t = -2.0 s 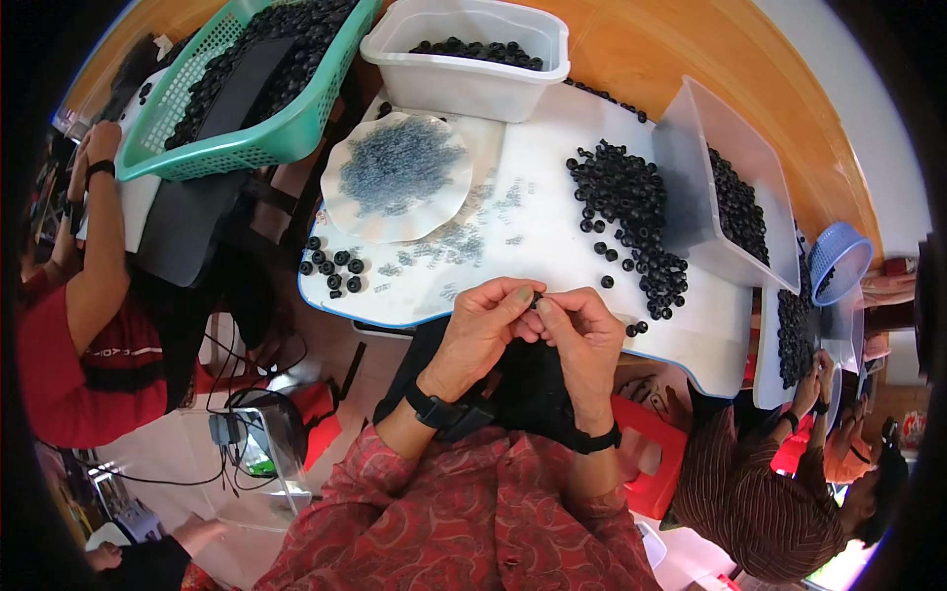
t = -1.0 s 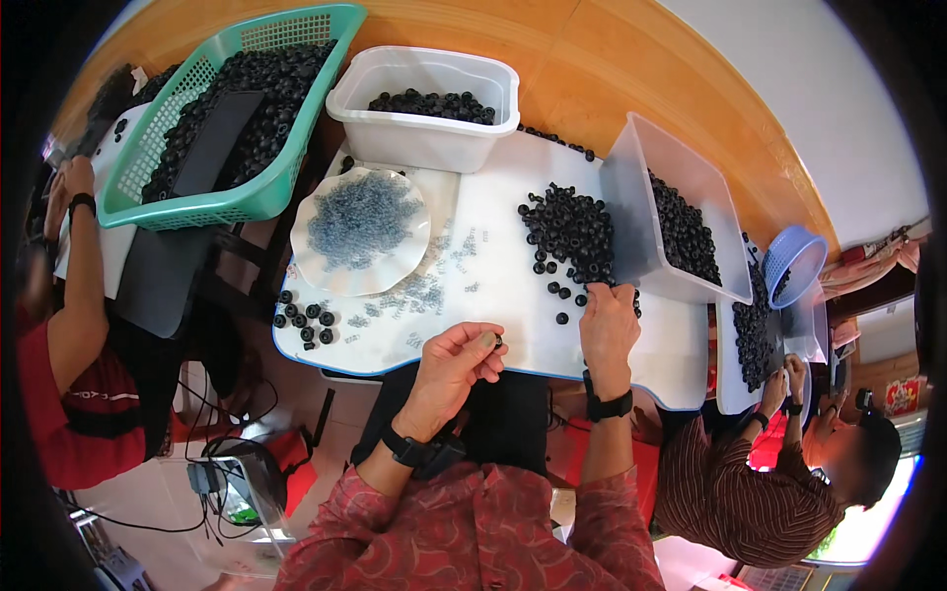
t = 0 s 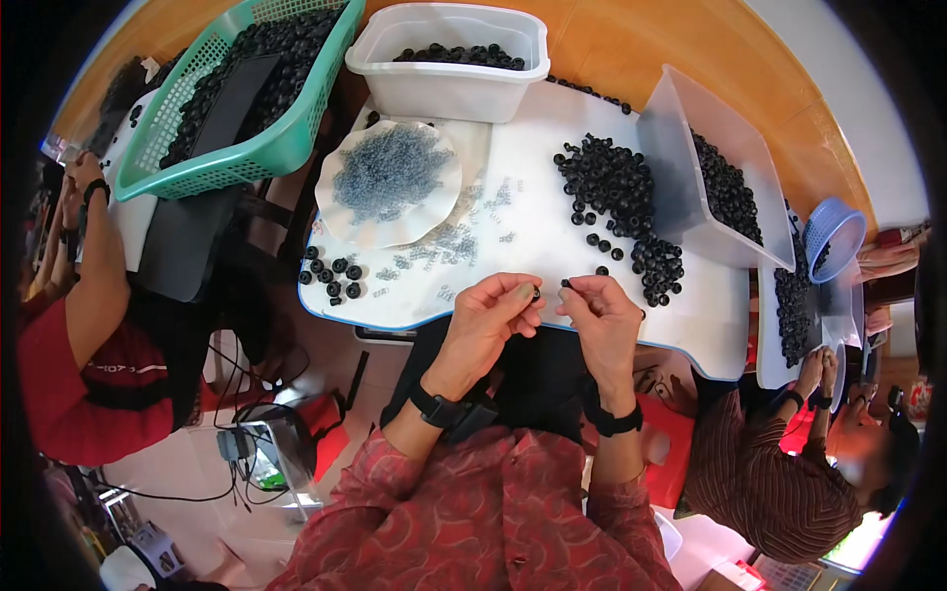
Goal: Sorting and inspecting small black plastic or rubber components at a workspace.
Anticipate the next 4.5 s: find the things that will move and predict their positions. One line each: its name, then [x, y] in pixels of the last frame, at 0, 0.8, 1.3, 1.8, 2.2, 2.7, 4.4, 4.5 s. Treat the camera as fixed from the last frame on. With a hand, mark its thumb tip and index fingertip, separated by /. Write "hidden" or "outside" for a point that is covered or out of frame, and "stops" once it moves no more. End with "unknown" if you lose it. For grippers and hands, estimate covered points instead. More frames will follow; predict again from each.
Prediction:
small black plastic insert: [565, 284] [547, 287] [544, 289] [547, 290] [546, 290] [546, 290] hidden hidden
right hand: [566, 293]/[570, 285] [553, 296]/[551, 283] [549, 299]/[548, 283] [551, 300]/[550, 284] [551, 299]/[550, 283] [549, 299]/[549, 285] [551, 306]/[551, 297] [550, 306]/[551, 297]

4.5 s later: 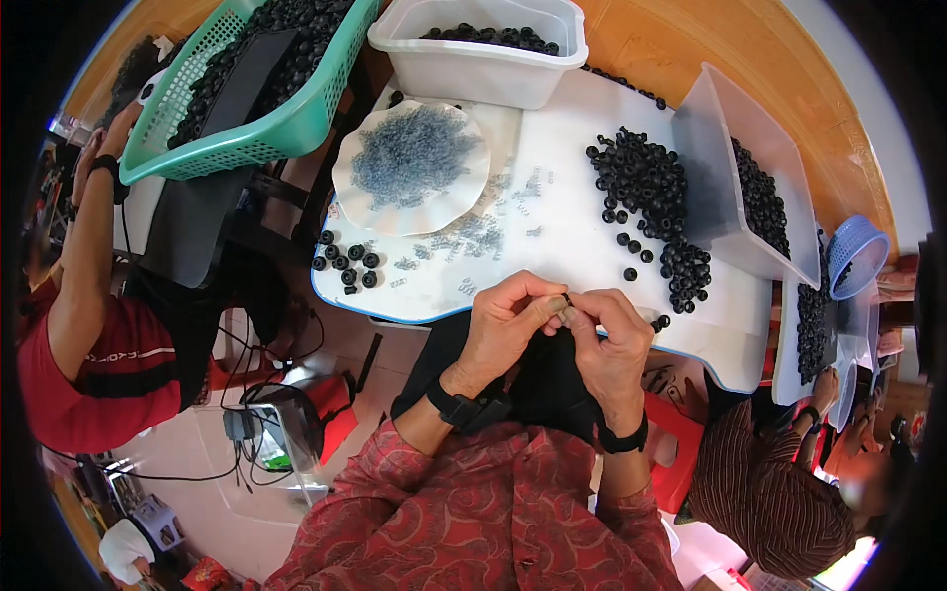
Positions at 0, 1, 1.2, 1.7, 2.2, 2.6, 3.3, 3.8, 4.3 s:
round black plastic component: [565, 300] [560, 289] hidden hidden hidden hidden hidden hidden [565, 246]
left hand: [556, 298]/[564, 292] [549, 288]/[558, 279] [560, 260]/[563, 257] [560, 241]/[560, 239] [568, 266]/[580, 251] [568, 270]/[578, 250] [571, 275]/[582, 246] [565, 272]/[575, 245] [557, 253]/[567, 237]
right hand: [576, 307]/[577, 298] [571, 298]/[571, 289] [575, 273]/[577, 265] [577, 252]/[573, 248] [548, 252]/[546, 216] [539, 256]/[529, 215] [551, 254]/[536, 219] [563, 247]/[555, 211] [576, 261]/[581, 236]

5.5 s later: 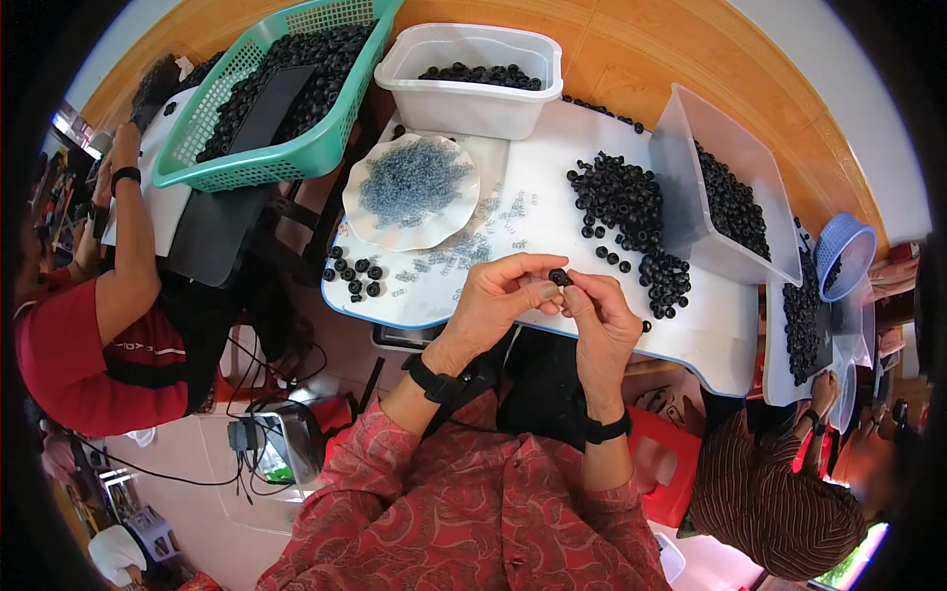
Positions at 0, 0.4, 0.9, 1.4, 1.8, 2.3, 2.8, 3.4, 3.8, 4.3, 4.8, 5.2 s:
round black plastic component: [558, 276] [550, 283] [551, 292] [547, 301] [543, 301] [537, 302] [533, 296] [529, 292] [531, 274] hidden hidden hidden
left hand: [551, 290]/[562, 264] [543, 294]/[554, 265] [546, 308]/[553, 279] [545, 310]/[550, 290] [536, 311]/[544, 290] [532, 311]/[540, 292] [530, 305]/[537, 287] [526, 300]/[531, 283] [532, 281]/[536, 270] [535, 275]/[538, 268] [534, 281]/[537, 271] [539, 287]/[541, 276]
right hand: [569, 291]/[570, 275] [567, 300]/[565, 285] [567, 299]/[561, 289] [564, 303]/[558, 294] [558, 308]/[554, 297] [550, 311]/[551, 300] [546, 306]/[548, 296] [546, 302]/[542, 289] [545, 281]/[546, 272] [550, 277]/[546, 273] [546, 267]/[544, 248] [518, 256]/[506, 232]

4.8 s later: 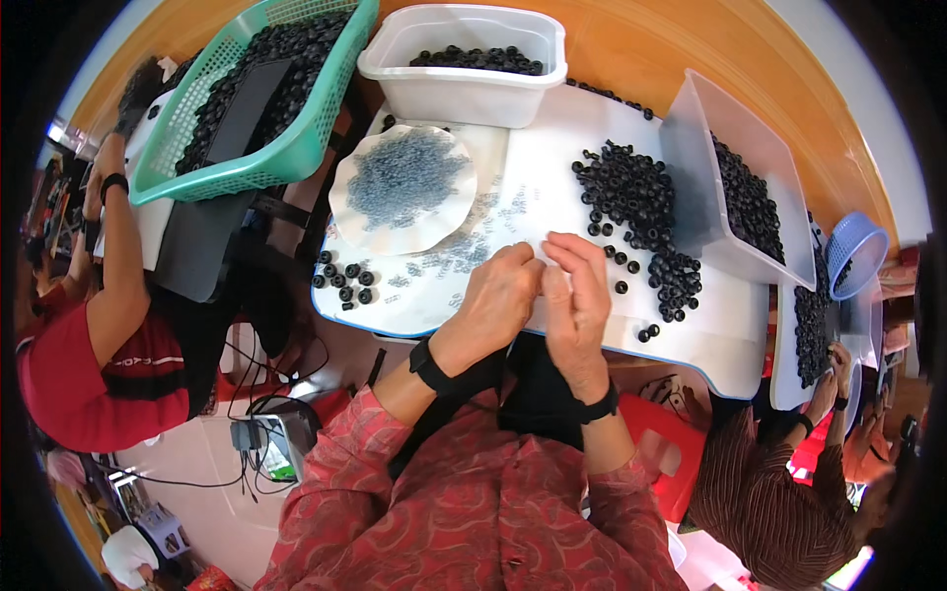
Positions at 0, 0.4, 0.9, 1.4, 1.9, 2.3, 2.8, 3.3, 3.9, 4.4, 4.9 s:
right hand: [551, 272]/[549, 251] [520, 261]/[508, 234] [536, 255]/[517, 236] [549, 273]/[556, 269] [545, 273]/[553, 273] [548, 278]/[557, 279] [549, 276]/[558, 278] [563, 268]/[562, 267] [562, 281]/[557, 276] [557, 284]/[554, 283] [558, 287]/[557, 290]

